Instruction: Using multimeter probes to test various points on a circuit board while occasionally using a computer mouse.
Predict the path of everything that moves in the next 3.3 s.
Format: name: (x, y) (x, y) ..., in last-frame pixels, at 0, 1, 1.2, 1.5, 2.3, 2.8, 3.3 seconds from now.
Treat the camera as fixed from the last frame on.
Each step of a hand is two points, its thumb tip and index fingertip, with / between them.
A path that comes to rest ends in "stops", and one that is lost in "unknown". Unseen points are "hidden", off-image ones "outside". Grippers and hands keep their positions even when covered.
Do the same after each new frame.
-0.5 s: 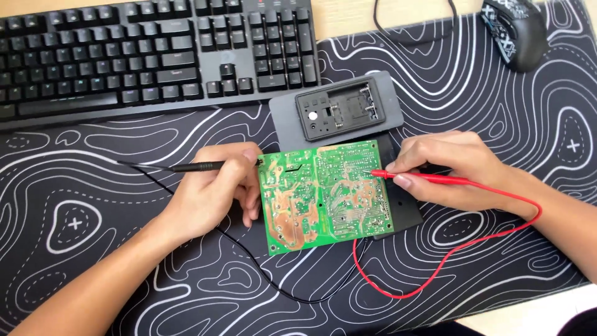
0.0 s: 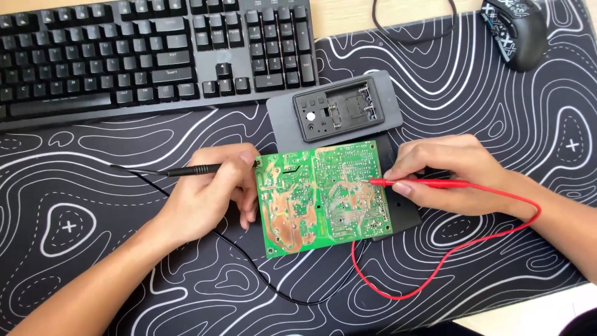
red multimeter probe: (417, 183) (416, 170) (417, 172) (411, 172) (413, 170) (414, 176) (414, 176)
right hand: (396, 188)/(390, 181) (398, 179)/(394, 168) (398, 179)/(391, 169) (392, 184)/(383, 172) (396, 179)/(385, 166) (397, 184)/(388, 174) (396, 185)/(385, 172)

